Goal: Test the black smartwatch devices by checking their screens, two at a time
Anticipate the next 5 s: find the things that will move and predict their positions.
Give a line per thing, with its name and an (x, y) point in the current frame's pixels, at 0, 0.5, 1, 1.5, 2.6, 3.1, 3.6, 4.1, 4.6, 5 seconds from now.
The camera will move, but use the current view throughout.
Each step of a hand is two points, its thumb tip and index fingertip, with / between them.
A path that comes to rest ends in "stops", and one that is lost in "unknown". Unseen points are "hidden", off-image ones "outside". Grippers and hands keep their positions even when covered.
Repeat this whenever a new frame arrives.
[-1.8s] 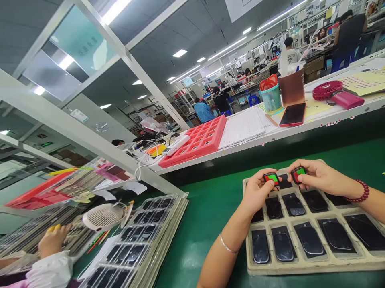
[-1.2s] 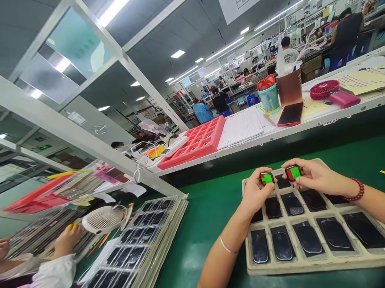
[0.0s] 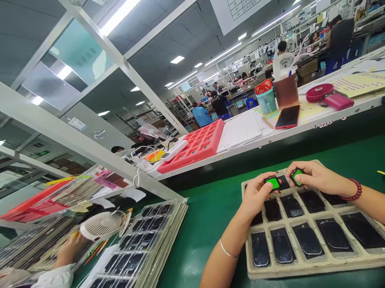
black smartwatch body: (273, 183) (271, 180) (268, 178) (255, 168) (270, 180) (271, 180) (272, 180) (270, 183) (271, 181) (268, 179)
black smartwatch body: (297, 177) (290, 174) (288, 173) (297, 155) (294, 175) stops
left hand: (276, 183)/(278, 174) (278, 187)/(275, 174) (278, 189)/(269, 167) (251, 165)/(266, 167) (277, 184)/(272, 168) (280, 186)/(275, 172) (279, 186)/(275, 172) (278, 184)/(276, 176) (278, 188)/(275, 172) (276, 196)/(271, 171)
right hand: (290, 180)/(287, 179) (290, 185)/(280, 174) (290, 184)/(277, 164) (300, 148)/(286, 161) (289, 184)/(284, 176) (289, 184)/(283, 176) (289, 184)/(283, 175) (289, 183)/(283, 179) (291, 186)/(283, 178) (290, 187)/(284, 177)

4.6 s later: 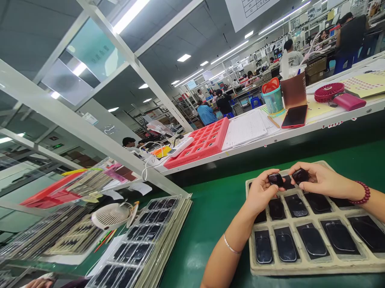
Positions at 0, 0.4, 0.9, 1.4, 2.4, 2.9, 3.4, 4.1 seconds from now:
black smartwatch body: (276, 180) (273, 179) (270, 179) (266, 180) (266, 184) outside (250, 191) (270, 183)
black smartwatch body: (300, 176) (299, 176) (297, 204) (289, 282) (297, 180) (297, 178) (297, 177) (295, 179)
left hand: (282, 187)/(279, 172) (280, 195)/(276, 170) unknown

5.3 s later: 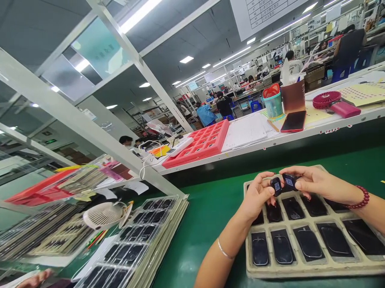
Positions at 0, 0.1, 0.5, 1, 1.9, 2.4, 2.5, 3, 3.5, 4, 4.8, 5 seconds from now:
black smartwatch body: (300, 181) (300, 181) (300, 181) (300, 181) (300, 181) (283, 185) (276, 182) (279, 185) (280, 187) (280, 186) (279, 189) (279, 190)
black smartwatch body: hidden hidden hidden hidden (319, 178) (305, 180) (297, 184) (300, 183) (302, 182) (299, 181) (305, 183) (305, 184)
left hand: (277, 189)/(274, 176) (276, 189)/(273, 177) (276, 189)/(273, 178) (282, 192)/(275, 178) (290, 180)/(291, 178) (288, 179)/(284, 176) (280, 181)/(279, 174) (277, 184)/(275, 168) (280, 187)/(282, 175) (284, 193)/(283, 177) (284, 188)/(285, 182) (286, 190)/(285, 182)
right hand: (291, 186)/(278, 175) (291, 186)/(278, 175) (290, 187)/(278, 177) (291, 189)/(279, 179) (315, 174)/(319, 176) (300, 177)/(294, 175) (299, 180)/(286, 174) (303, 183)/(288, 177) (302, 183)/(287, 177) (298, 188)/(285, 178) (297, 184)/(292, 185) (297, 184)/(293, 186)

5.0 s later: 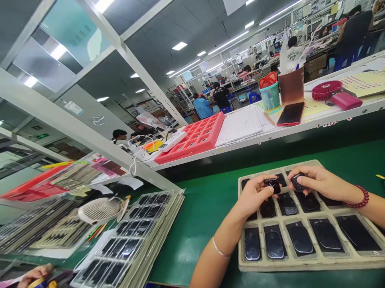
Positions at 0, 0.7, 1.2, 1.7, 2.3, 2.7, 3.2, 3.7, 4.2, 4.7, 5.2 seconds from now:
black smartwatch body: (273, 186) (267, 183) (268, 182) (267, 183) (268, 183) (268, 182) (268, 184) (268, 185) (268, 185) (265, 182) (266, 182)
left hand: (280, 187)/(279, 178) (279, 192)/(273, 177) (272, 189)/(273, 173) (277, 189)/(273, 175) (272, 179)/(273, 173) (276, 192)/(273, 173) (275, 183)/(274, 178) (276, 184)/(273, 179) (276, 183)/(273, 179) (276, 188)/(272, 176) (272, 192)/(271, 174)
right hand: (291, 181)/(287, 182) (295, 188)/(283, 178) (294, 187)/(283, 177) (293, 189)/(283, 180) (294, 189)/(284, 181) (293, 189)/(283, 181) (291, 182)/(285, 180) (291, 181)/(286, 180) (291, 181)/(286, 180) (291, 186)/(282, 177) (292, 183)/(283, 173)

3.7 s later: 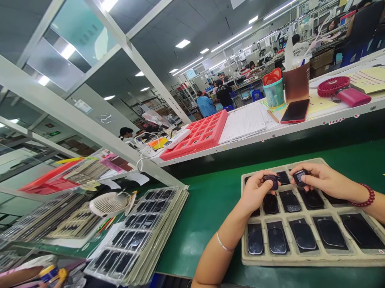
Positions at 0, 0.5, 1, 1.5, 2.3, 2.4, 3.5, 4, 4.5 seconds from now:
left hand: (279, 181)/(276, 177) (279, 180)/(276, 177) (279, 185)/(275, 174) (275, 189)/(274, 171) stops
right hand: (294, 178)/(289, 178) (294, 179)/(289, 178) (295, 183)/(285, 174) (296, 180)/(286, 171) (297, 183)/(285, 172) (298, 186)/(284, 172) (297, 172)/(289, 171) (298, 183)/(288, 171) (294, 177)/(288, 174)

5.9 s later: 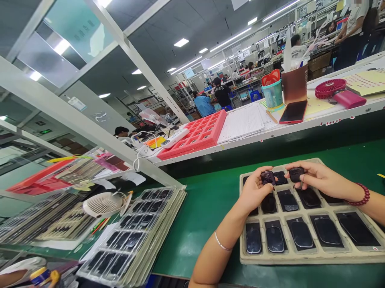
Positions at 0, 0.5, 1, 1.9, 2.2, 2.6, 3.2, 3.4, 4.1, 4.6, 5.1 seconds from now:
black smartwatch body: (297, 174) (297, 171) (297, 174) (298, 175) (298, 176) (297, 174) (298, 177) (298, 178) (304, 181) (301, 175) (299, 175)
left hand: (275, 188)/(273, 169) (276, 189)/(274, 169) (275, 185)/(273, 170) (274, 183)/(273, 168) (274, 184)/(272, 168) (275, 186)/(271, 166) (277, 182)/(272, 172) (278, 182)/(273, 176) (272, 176)/(275, 173) (276, 183)/(275, 169) (278, 186)/(274, 171)
right hand: (294, 180)/(284, 170) (295, 181)/(285, 169) (294, 183)/(284, 172) (294, 181)/(284, 172) (294, 182)/(284, 172) (294, 182)/(284, 172) (293, 181)/(283, 173) (294, 178)/(284, 174) (296, 178)/(293, 183) (294, 181)/(289, 175) (295, 183)/(285, 171)

